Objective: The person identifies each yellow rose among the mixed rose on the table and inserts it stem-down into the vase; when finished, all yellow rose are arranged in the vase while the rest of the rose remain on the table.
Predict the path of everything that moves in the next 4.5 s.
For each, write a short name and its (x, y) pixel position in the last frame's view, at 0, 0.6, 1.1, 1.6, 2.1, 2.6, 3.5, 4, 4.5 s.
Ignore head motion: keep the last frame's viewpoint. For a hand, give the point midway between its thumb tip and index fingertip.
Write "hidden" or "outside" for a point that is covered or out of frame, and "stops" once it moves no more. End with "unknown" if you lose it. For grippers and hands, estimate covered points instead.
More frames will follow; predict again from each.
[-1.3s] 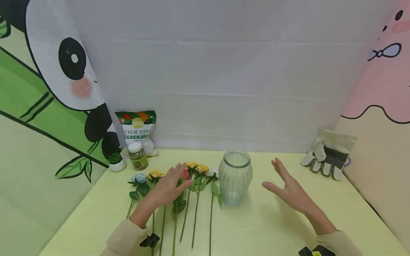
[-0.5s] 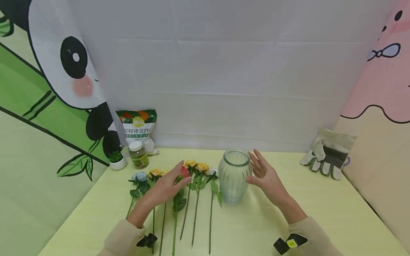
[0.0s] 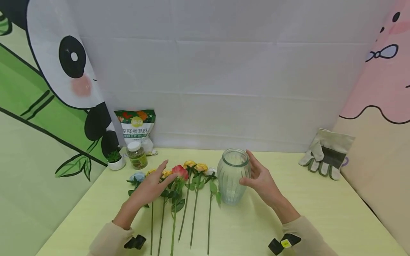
yellow rose: (152, 206) (152, 206) (152, 206) (152, 206) (154, 202) (154, 204) (147, 201) (150, 197) (148, 193)
left hand: (167, 166) (153, 169) (149, 182) (150, 182) (149, 185) (150, 187) (146, 178) (142, 175) (138, 171)

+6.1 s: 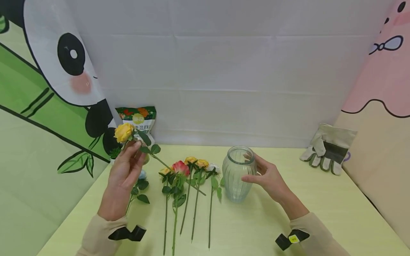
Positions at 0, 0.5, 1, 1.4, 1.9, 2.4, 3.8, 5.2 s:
yellow rose: (156, 157) (160, 151) (166, 143) (172, 138) (181, 134) (191, 134) (213, 139) (226, 147)
left hand: (132, 141) (134, 136) (138, 130) (143, 127) (152, 123) (164, 122) (191, 128) (210, 134)

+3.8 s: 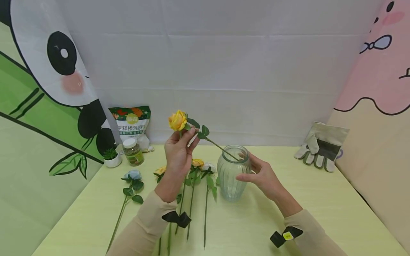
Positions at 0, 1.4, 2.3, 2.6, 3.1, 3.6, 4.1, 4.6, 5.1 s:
yellow rose: (207, 139) (221, 146) (226, 150) stops
left hand: (185, 128) (204, 133) (215, 136) (217, 138) (219, 141) (219, 143) (207, 150) (176, 161) (162, 167)

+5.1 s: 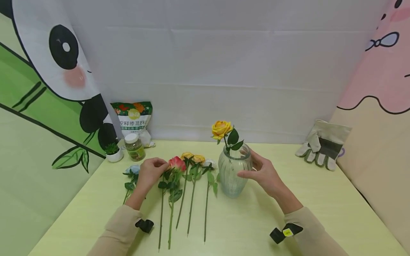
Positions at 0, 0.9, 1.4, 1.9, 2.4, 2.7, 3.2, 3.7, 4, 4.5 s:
yellow rose: (163, 196) (163, 196) (159, 192) (154, 181) (155, 174) (157, 171) (158, 157) (156, 152) (154, 152) (158, 147)
left hand: (163, 163) (157, 174) (156, 170) (149, 157) (143, 154) (142, 149) (138, 141) (132, 136) (130, 134) (132, 131)

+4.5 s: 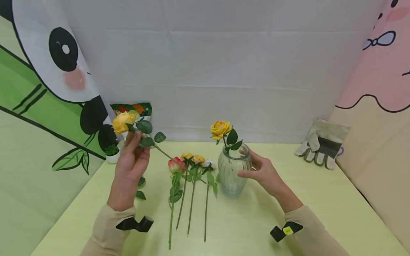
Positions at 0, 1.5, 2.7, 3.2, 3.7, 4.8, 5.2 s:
yellow rose: (158, 147) (166, 129) (197, 130) (209, 135) (215, 138) (225, 144) (226, 144)
left hand: (132, 132) (138, 117) (171, 118) (186, 122) (193, 124) (210, 129) (213, 128)

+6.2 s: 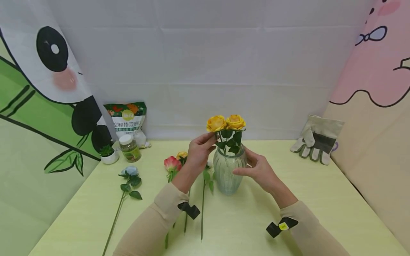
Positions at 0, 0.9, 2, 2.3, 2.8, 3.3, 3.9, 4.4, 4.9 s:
yellow rose: (189, 194) (189, 194) (189, 194) (191, 186) (193, 188) (192, 189) (195, 187) (194, 180) (189, 177)
left hand: (211, 135) (190, 151) (187, 163) (188, 167) (189, 169) (188, 170) (190, 167) (188, 160) (184, 155)

